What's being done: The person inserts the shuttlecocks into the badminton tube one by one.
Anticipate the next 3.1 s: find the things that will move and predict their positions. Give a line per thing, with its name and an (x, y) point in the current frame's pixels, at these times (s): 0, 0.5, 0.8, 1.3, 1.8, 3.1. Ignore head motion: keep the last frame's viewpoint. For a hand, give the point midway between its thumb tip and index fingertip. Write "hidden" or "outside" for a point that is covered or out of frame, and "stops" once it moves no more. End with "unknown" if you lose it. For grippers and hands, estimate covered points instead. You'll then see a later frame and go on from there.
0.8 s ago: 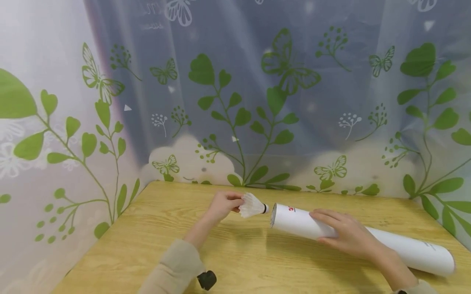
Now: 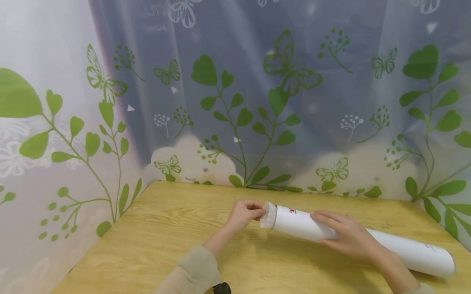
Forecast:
left hand: (263, 208) (265, 210) (270, 212) (272, 213) (273, 214) (273, 209)

